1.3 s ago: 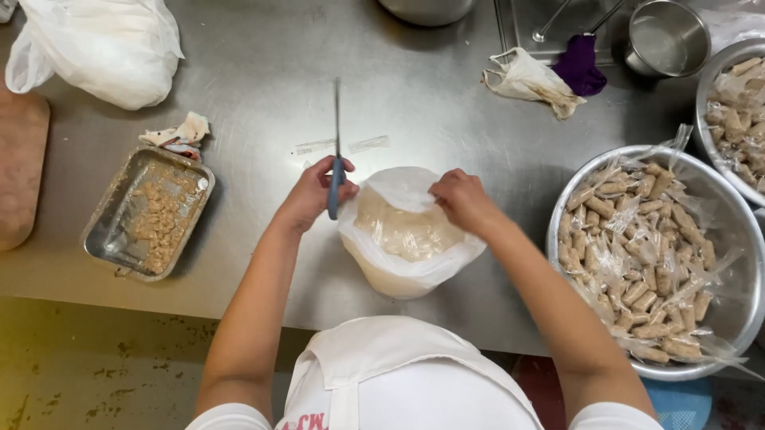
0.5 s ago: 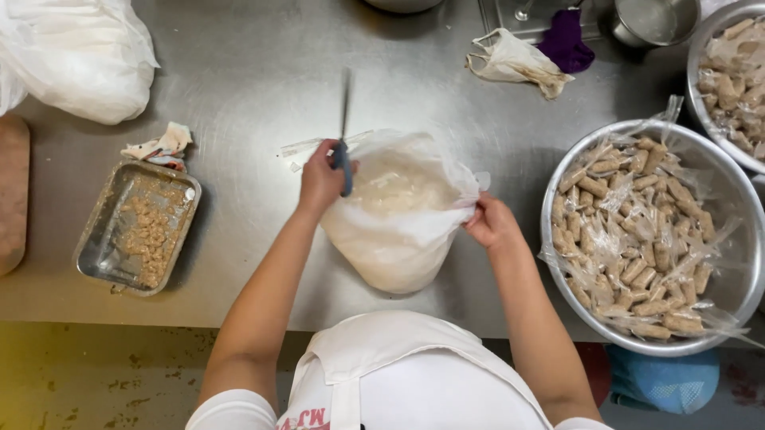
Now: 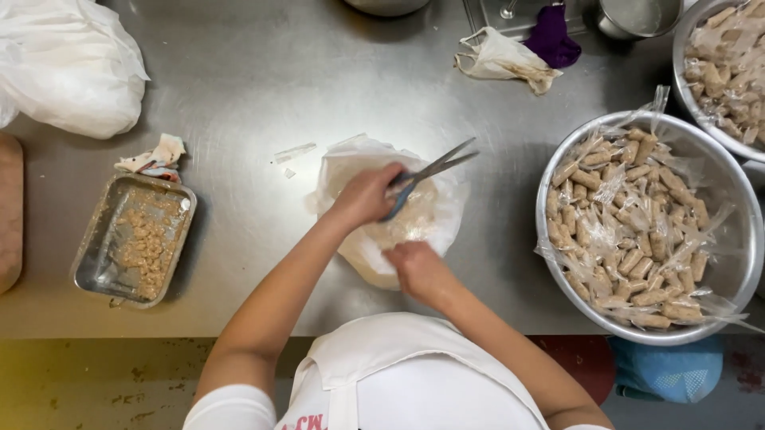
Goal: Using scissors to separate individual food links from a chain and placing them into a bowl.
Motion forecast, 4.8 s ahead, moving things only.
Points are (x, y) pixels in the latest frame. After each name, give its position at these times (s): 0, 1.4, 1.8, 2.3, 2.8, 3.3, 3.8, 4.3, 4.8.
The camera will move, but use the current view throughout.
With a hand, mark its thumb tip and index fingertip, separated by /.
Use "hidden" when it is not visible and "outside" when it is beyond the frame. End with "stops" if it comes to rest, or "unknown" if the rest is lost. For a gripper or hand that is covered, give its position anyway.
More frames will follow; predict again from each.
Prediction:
blue-handled scissors: (421, 176) (404, 233) (456, 245) (489, 265) (489, 260) (486, 254) (456, 301) (415, 275) (386, 270)
bunch of sausage links: hidden hidden (612, 212) (696, 281) (717, 278) (608, 171) (616, 182) (481, 208) (447, 210)
left hand: (395, 201)/(404, 175) (425, 258)/(417, 231) (471, 272)/(468, 245) (495, 288)/(492, 258) (496, 284)/(497, 252) (491, 276)/(490, 247) (474, 328)/(458, 305) (415, 314)/(402, 305) (385, 309)/(376, 308)
right hand: (396, 263)/(383, 259) (597, 230)/(603, 212) (599, 219)/(601, 208) (689, 293)/(687, 266) (688, 275)/(697, 273) (608, 194)/(615, 162) (588, 214)/(611, 171) (477, 243)/(470, 210) (447, 243)/(441, 212)

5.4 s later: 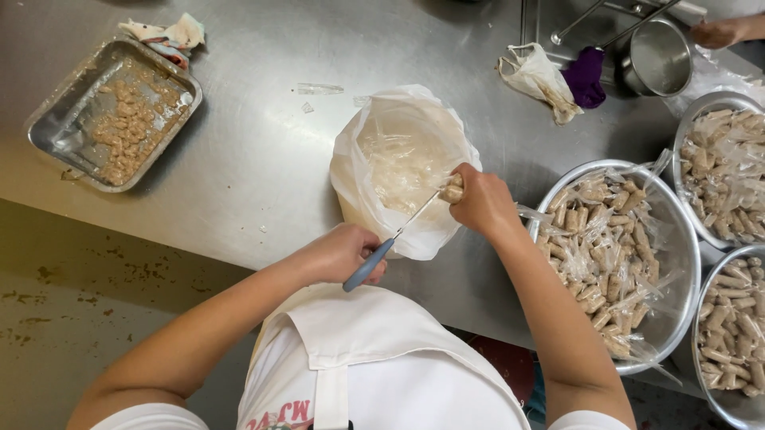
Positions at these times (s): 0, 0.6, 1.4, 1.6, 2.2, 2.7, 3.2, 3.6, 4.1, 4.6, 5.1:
blue-handled scissors: (397, 234) (388, 230) (386, 232) (376, 220) (437, 242) (426, 232) (421, 230) (418, 230) (402, 230) (408, 208) (445, 220)
bunch of sausage links: (454, 189) (444, 191) (433, 202) (445, 201) (502, 154) (488, 160) (489, 164) (483, 176) (482, 194) outside hidden
left hand: (384, 275)/(380, 273) (381, 264)/(378, 268) (379, 267)/(375, 267) (370, 255)/(367, 258) (439, 277)/(435, 287) (428, 262)/(422, 275) (423, 261)/(418, 274) (420, 261)/(416, 274) (404, 252)/(406, 263) (406, 227)/(411, 237) (448, 238)/(446, 247)
right hand: (458, 208)/(454, 182) (458, 185)/(453, 172) (442, 200)/(435, 189) (453, 201)/(449, 187) (502, 146)/(499, 129) (483, 153)/(482, 136) (486, 156)/(484, 142) (475, 166)/(485, 160) (458, 186)/(458, 198) outside (593, 280)/(612, 271)

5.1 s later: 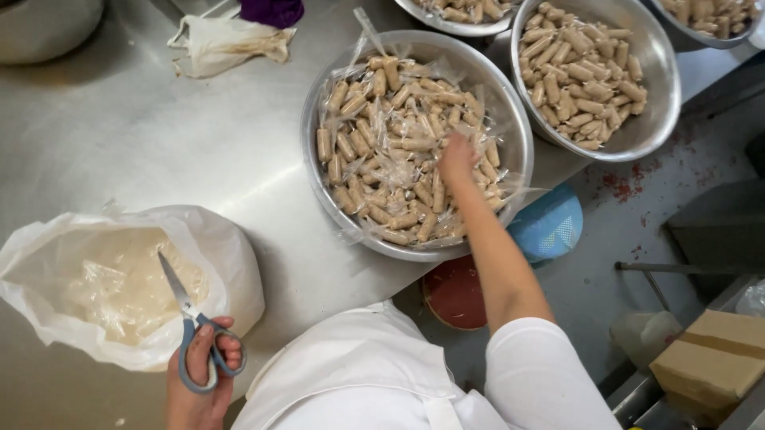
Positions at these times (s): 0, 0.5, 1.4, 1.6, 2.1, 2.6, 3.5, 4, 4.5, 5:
blue-handled scissors: (190, 311) (217, 290) (228, 298) (226, 301) (229, 299) (234, 306) (249, 308) (249, 334) (173, 359) (135, 370)
bunch of sausage links: hidden hidden (403, 217) (437, 169) (402, 232) (374, 213) (372, 207) (348, 192) (187, 276) (161, 290)
left hand: (206, 324)/(227, 322) (236, 306)/(254, 307) (250, 314)/(265, 315) (249, 319)/(264, 320) (255, 316)/(268, 319) (259, 321)/(265, 321) (271, 329)/(274, 329) (265, 376)/(258, 351) (190, 405)/(191, 388) (156, 414)/(158, 407)
right hand: (445, 159)/(451, 138) (426, 206)/(440, 194) (406, 231)/(392, 204) (425, 184)/(426, 156) (404, 251)/(394, 234) (370, 241)/(368, 208) (370, 225)/(367, 194) (345, 226)/(338, 177) (204, 309)/(160, 268) (182, 308)/(137, 281)

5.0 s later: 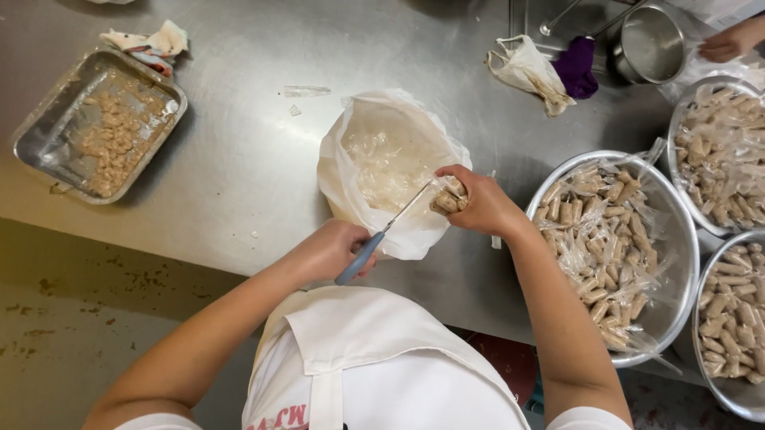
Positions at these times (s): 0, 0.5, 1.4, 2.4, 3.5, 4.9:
blue-handled scissors: (386, 228) (399, 236) (389, 238) (423, 255) (414, 241) (386, 232)
bunch of sausage links: (449, 197) (440, 197) (436, 200) (508, 162) (479, 180) (497, 219)
left hand: (376, 267)/(370, 263) (388, 274)/(385, 273) (379, 275)/(377, 272) (420, 292)/(418, 302) (413, 279)/(411, 292) (391, 254)/(387, 274)
right hand: (452, 220)/(437, 177) (444, 216)/(439, 157) (448, 195)/(434, 171) (511, 152)/(531, 139) (483, 173)/(499, 159) (514, 209)/(508, 204)

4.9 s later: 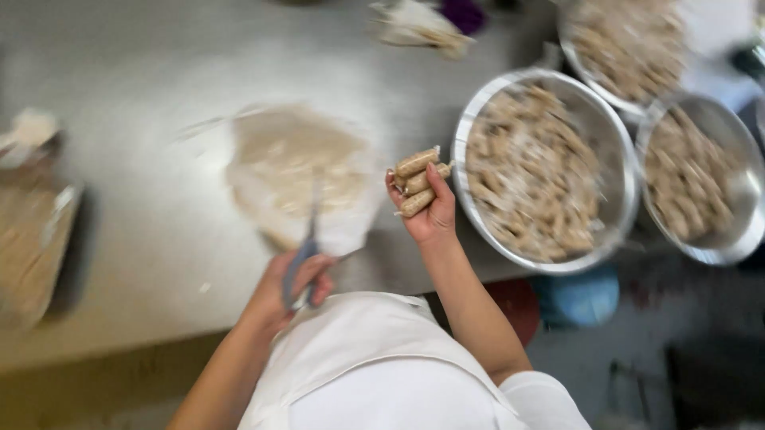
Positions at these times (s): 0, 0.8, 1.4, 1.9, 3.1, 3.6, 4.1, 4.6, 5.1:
blue-handled scissors: (312, 235) (387, 211) (406, 206) (395, 207) (414, 214) (436, 244) (337, 249) (328, 250) (317, 251)
bunch of sausage links: hidden hidden hidden (498, 183) (545, 201) (516, 174) (389, 188) (364, 195) (363, 170)
left hand: (324, 255)/(330, 274) (398, 234)/(400, 244) (420, 227)/(419, 237) (411, 230)/(411, 238) (429, 233)/(427, 242) (435, 279)/(425, 266) (341, 292)/(329, 289) (325, 295)/(316, 285) (323, 291)/(325, 297)
right hand: (428, 165)/(424, 162) (537, 192)/(550, 188) (503, 185)/(499, 183) (497, 214)/(491, 190) (538, 208)/(556, 202) (490, 197)/(503, 167) (390, 219)/(381, 182) (366, 229)/(345, 191) (370, 184)/(358, 154)

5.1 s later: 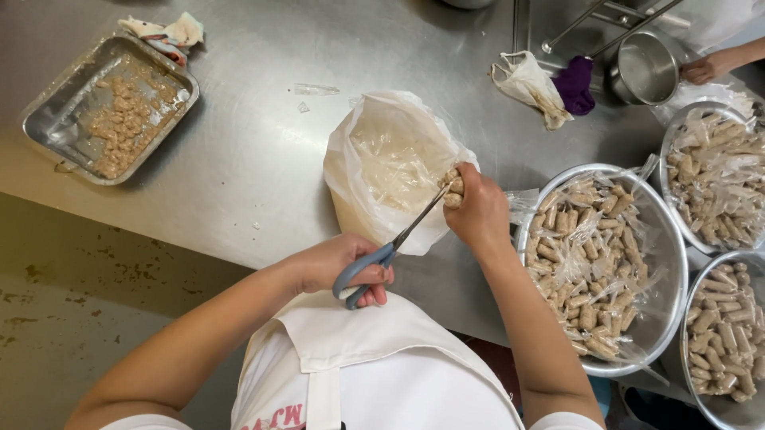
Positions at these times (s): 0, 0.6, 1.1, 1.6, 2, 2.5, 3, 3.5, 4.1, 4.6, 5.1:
blue-handled scissors: (399, 240) (389, 244) (387, 242) (381, 239) (379, 240) (424, 252) (427, 238) (420, 231) (419, 229) (412, 222) (401, 234)
bunch of sausage links: (453, 189) (456, 184) (439, 199) (432, 208) (428, 216) (504, 159) (490, 169) (477, 171) (471, 173) (464, 182) (473, 197)
left hand: (390, 278)/(386, 284) (378, 285)/(375, 284) (377, 283)/(366, 278) (375, 273)/(355, 273) (371, 274)/(364, 276) (415, 293)/(417, 303) (425, 270)/(421, 285) (421, 262)/(416, 275) (421, 265)/(418, 277) (412, 253)/(408, 267) (403, 263)/(399, 274)
right hand: (453, 204)/(457, 173) (457, 195)/(463, 172) (450, 207)/(447, 187) (450, 213)/(442, 200) (444, 216)/(437, 210) (505, 153)/(513, 133) (492, 160)/(499, 147) (482, 162)/(478, 154) (481, 162)/(472, 157) (473, 172)/(467, 165) (484, 187)/(479, 185)

